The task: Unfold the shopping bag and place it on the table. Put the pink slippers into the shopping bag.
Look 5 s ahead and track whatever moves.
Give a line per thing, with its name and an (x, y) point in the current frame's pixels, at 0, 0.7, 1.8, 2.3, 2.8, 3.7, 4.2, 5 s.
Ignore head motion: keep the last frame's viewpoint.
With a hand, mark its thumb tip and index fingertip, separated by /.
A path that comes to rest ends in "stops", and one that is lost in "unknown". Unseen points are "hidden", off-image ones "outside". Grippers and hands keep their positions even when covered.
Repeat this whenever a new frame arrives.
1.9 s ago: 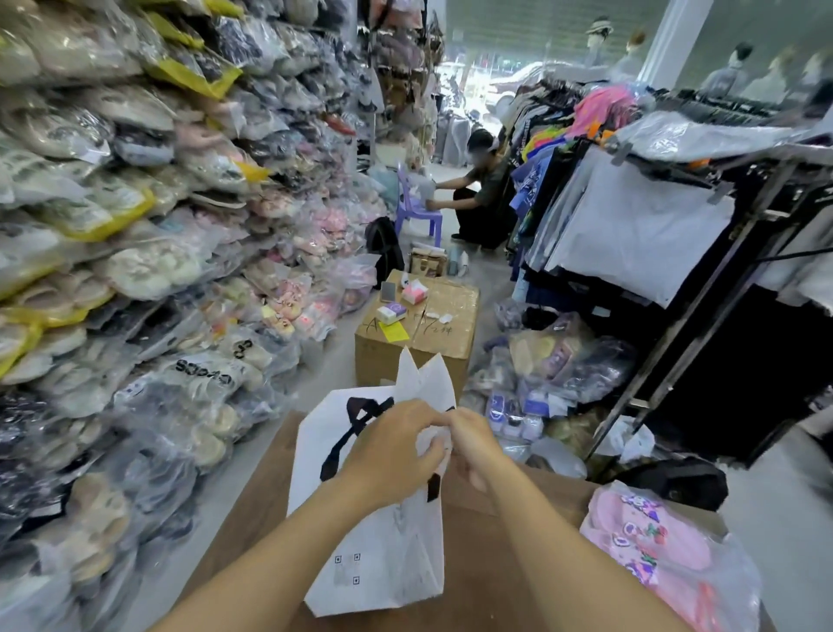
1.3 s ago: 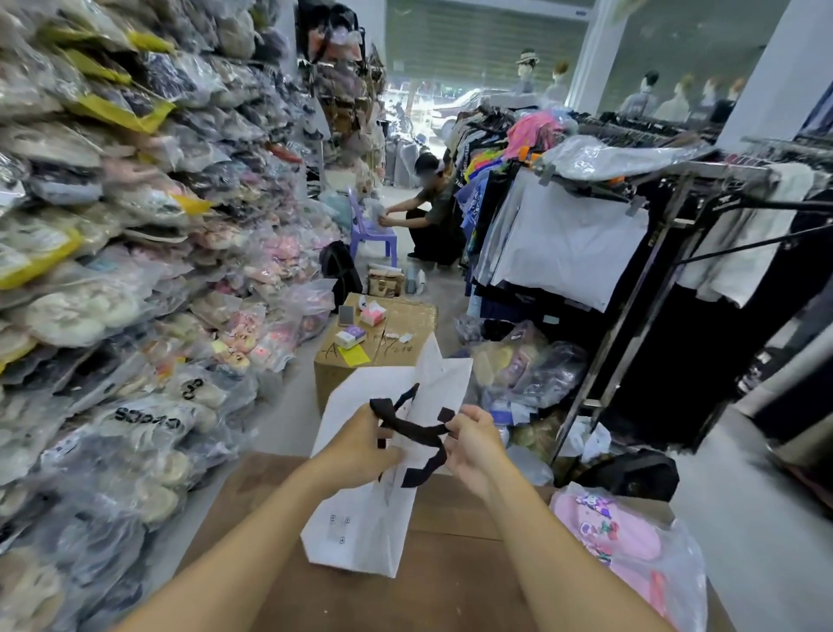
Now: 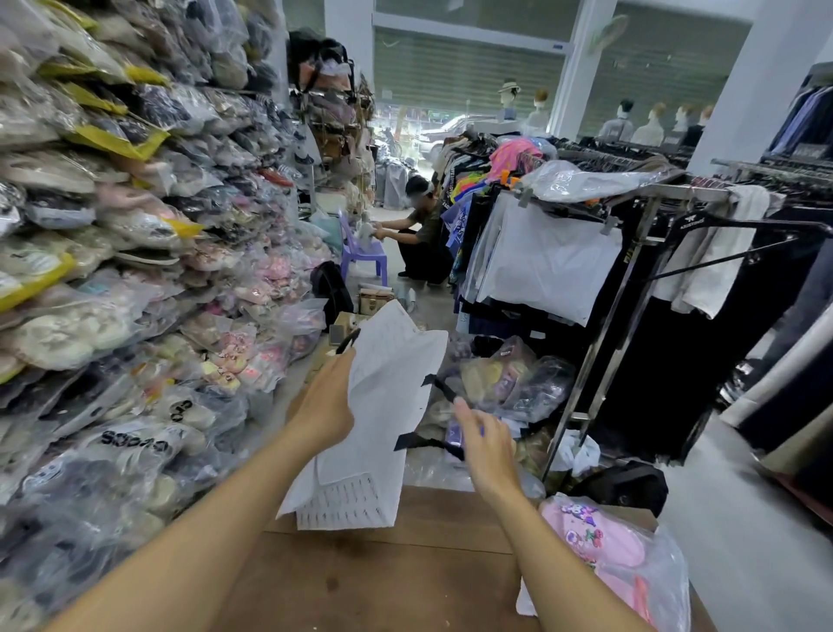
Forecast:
white shopping bag with black handles: (371, 424) (399, 408) (404, 504) (411, 528) (397, 477) (396, 506) (383, 542) (403, 551)
orange plastic packet: (630, 594) (630, 594) (630, 594) (630, 594) (612, 593) (578, 591) (384, 478) (449, 533)
left hand: (336, 401)/(355, 342) (326, 359)/(351, 301) (413, 471)/(439, 421) (380, 457)/(415, 408) (390, 422)/(398, 376) (414, 467)/(431, 413) (347, 474)/(409, 417) (451, 498)/(470, 446)
right hand: (458, 401)/(455, 420) (468, 455)/(471, 449) outside/(515, 597) (362, 488)/(374, 471) (450, 481)/(456, 475) (558, 605)/(582, 535) (378, 465)/(405, 466) (569, 495)/(568, 498)

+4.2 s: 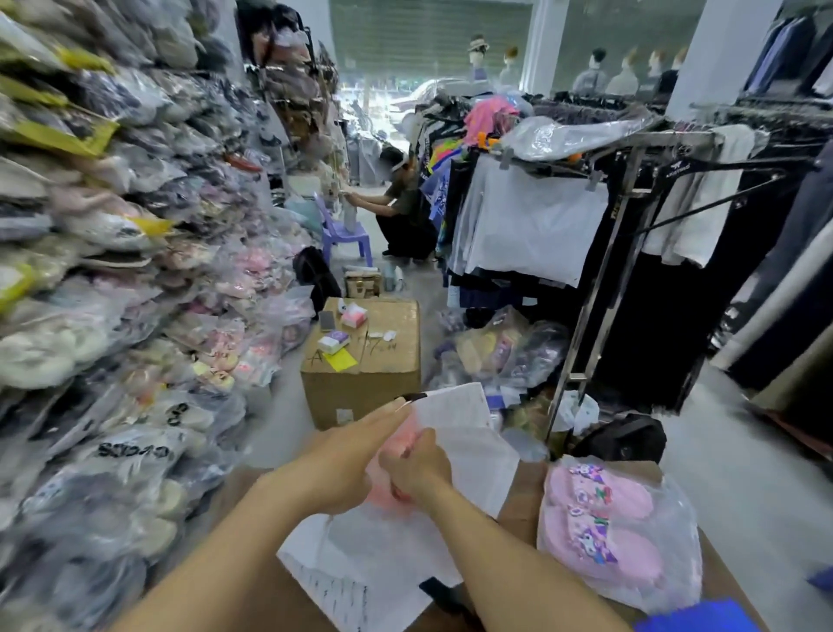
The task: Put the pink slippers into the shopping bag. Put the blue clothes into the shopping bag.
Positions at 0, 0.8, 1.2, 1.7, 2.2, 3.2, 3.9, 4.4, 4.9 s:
white shopping bag with black handles: (397, 528) (418, 533) (428, 529) (418, 530) (394, 522) (419, 533) (419, 530) (421, 538) (412, 540)
pink slippers in clear wrap: (605, 524) (605, 524) (615, 521) (586, 493) (575, 458) hidden hidden hidden hidden
folded blue clothes: (696, 619) (696, 619) (696, 619) (696, 619) (696, 619) (696, 619) outside (668, 591) (501, 504)
orange plastic packet: (391, 463) (463, 480) stops
left hand: (352, 464)/(411, 399) (461, 475)/(474, 421) (467, 475)/(479, 420) (451, 465)/(460, 409) (405, 440)/(421, 384) (517, 520)/(528, 446) (507, 522)/(513, 453) (483, 519)/(493, 438) (443, 518)/(459, 420)
right hand: (383, 450)/(411, 447) (577, 458)/(576, 460) (601, 518)/(665, 542) (578, 473)/(587, 472) (564, 424)/(555, 426) (610, 497)/(614, 505) outside (634, 544)/(648, 521) (436, 479)/(432, 460)

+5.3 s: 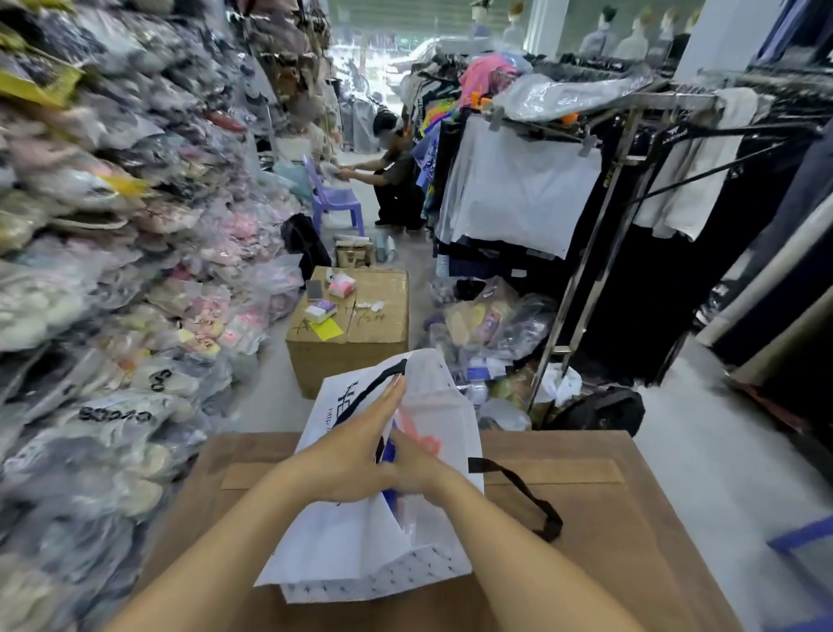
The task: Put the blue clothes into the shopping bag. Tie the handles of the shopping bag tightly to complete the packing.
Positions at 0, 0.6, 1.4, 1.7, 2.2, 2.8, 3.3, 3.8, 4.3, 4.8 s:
white shopping bag with black handles: (371, 502) (377, 504) (382, 478) (370, 486) (359, 474) (374, 469) (380, 467) (371, 473) (370, 475) (377, 473)
folded blue clothes: (389, 469) (262, 481) stops
left hand: (399, 468)/(403, 376) (388, 443)/(396, 369) (353, 415)/(348, 349) (320, 421)/(345, 356) (333, 277)/(360, 259) (373, 310)/(369, 266) (355, 317)/(391, 322) (403, 314)/(405, 329) (387, 302)/(405, 305) (372, 343)/(379, 355)
right hand: (362, 475)/(373, 438) (476, 499)/(474, 509) (431, 401)/(447, 407) (428, 363)/(454, 379) (411, 269)/(409, 264) (377, 300)/(382, 280) (429, 296)/(429, 263) (359, 298)/(367, 294) (403, 318)/(406, 321) (385, 315)/(392, 329)

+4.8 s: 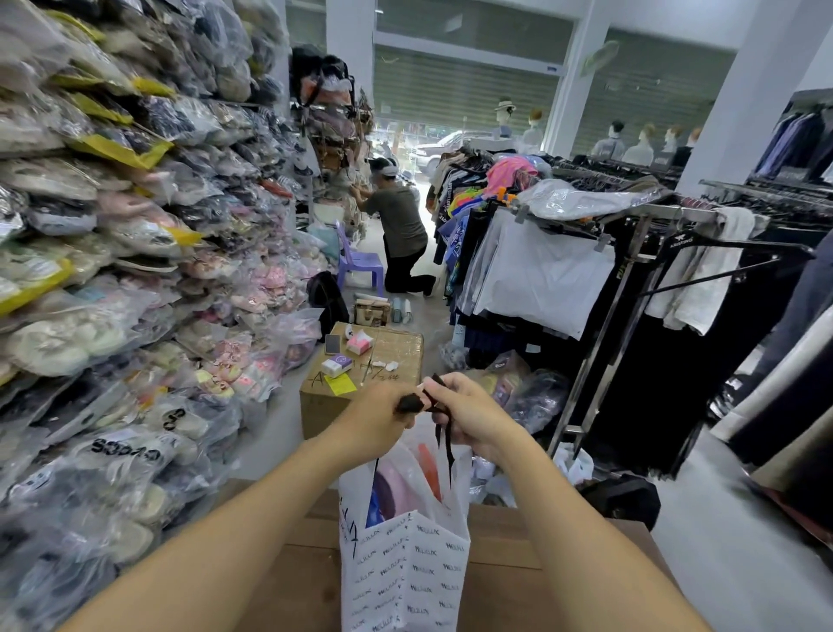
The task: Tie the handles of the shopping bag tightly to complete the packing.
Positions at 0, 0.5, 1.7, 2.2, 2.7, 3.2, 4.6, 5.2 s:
white shopping bag with black handles: (404, 534) (403, 530) (409, 515) (415, 511) (420, 517) stops
left hand: (410, 406)/(415, 417) (421, 397)/(423, 415) (370, 400)/(347, 421) (409, 378)/(399, 405) (423, 392)/(434, 412) (415, 396)/(422, 415) (416, 434)/(415, 446) (415, 435)/(411, 445)
right hand: (423, 381)/(426, 394) (420, 425)/(411, 412) (462, 429)/(472, 436) (457, 399)/(465, 408) (425, 401)/(428, 400) (427, 418)/(432, 421) (423, 408)/(437, 422) (435, 425)/(429, 435)

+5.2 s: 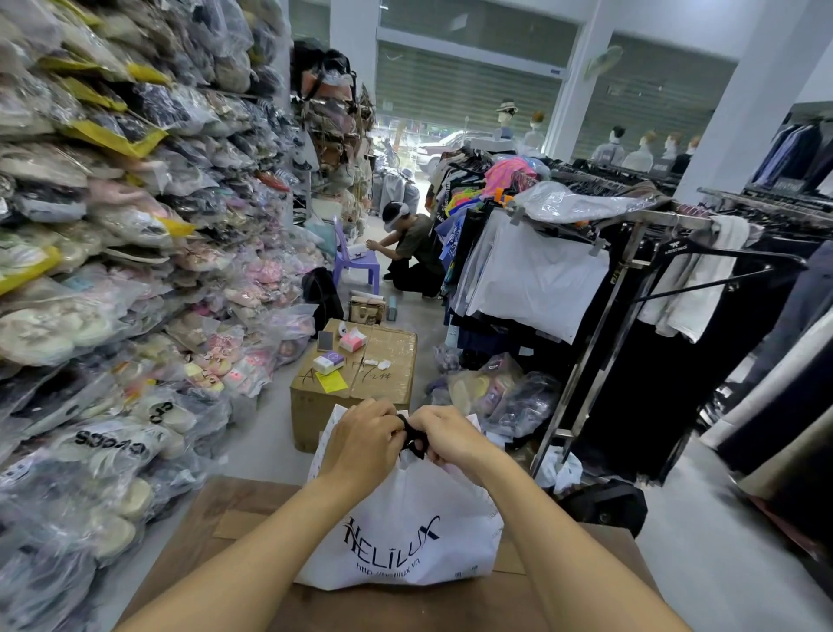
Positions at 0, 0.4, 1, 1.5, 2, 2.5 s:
left hand: (399, 436)/(394, 447) (406, 433)/(392, 436) (389, 499)/(356, 457) (352, 490)/(360, 420) (338, 444)/(347, 443) (346, 450)/(344, 428)
right hand: (419, 427)/(412, 437) (425, 432)/(417, 433) (425, 483)/(449, 432) (473, 509)/(458, 415) (478, 461)/(487, 467) (473, 474)/(471, 464)

